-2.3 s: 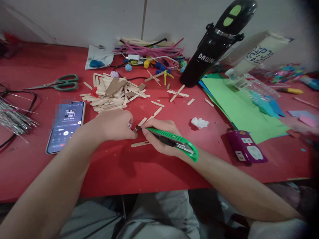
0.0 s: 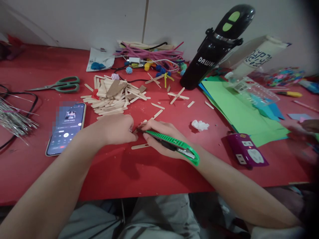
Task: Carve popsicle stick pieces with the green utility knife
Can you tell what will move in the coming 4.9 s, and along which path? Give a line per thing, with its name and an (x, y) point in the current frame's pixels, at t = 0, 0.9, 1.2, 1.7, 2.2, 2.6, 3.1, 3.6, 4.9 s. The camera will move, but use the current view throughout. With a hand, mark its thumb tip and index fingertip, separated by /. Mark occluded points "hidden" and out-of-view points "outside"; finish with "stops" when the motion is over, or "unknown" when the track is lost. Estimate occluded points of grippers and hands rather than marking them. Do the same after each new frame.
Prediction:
green utility knife: (171, 143) (172, 140) (173, 139) (176, 134) (174, 131) (174, 133) (176, 130) (173, 131) (171, 139)
right hand: (147, 138)/(143, 136) (146, 137)/(143, 135) (146, 136)/(144, 135) (148, 132)/(145, 131) (149, 128)/(143, 131) (148, 131)/(143, 132) (148, 128)/(144, 131) (149, 130)/(141, 130) (144, 134)/(140, 135)

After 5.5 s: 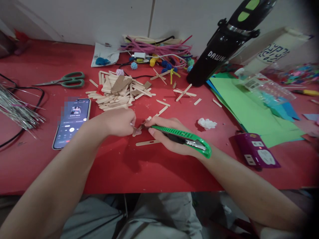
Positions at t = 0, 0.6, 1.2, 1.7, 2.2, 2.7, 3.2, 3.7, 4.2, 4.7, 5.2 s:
green utility knife: (178, 136) (179, 130) (179, 128) (178, 129) (177, 130) (178, 132) (178, 131) (177, 132) stops
right hand: (151, 131)/(147, 131) (153, 125)/(148, 127) (152, 119)/(147, 126) (151, 121)/(146, 127) (150, 122)/(146, 127) (150, 125)/(145, 128) (151, 124)/(147, 129) (149, 126)/(146, 129) stops

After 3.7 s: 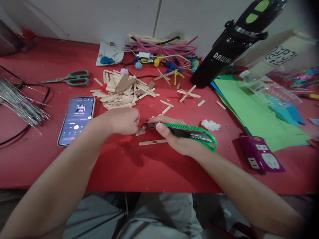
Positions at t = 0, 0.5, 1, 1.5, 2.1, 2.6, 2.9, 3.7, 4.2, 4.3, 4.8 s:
green utility knife: (182, 132) (182, 132) (182, 134) (181, 134) (181, 134) (183, 135) (183, 135) (184, 134) (192, 128) (190, 127) (185, 128)
right hand: (154, 125)/(150, 129) (155, 126)/(150, 128) (154, 127)/(150, 130) (153, 126)/(150, 129) (154, 129)/(149, 129) (155, 131)/(150, 130) (156, 132)/(150, 129) (157, 133)/(150, 129) (162, 120)/(154, 122) (162, 119)/(153, 122) (159, 121)/(151, 123)

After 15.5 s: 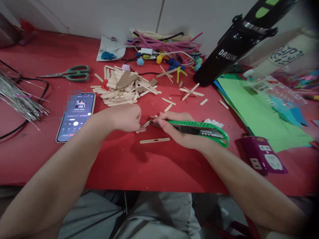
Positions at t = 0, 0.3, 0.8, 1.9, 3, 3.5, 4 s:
green utility knife: (191, 129) (191, 127) (192, 128) (189, 128) (190, 129) (189, 122) (188, 126)

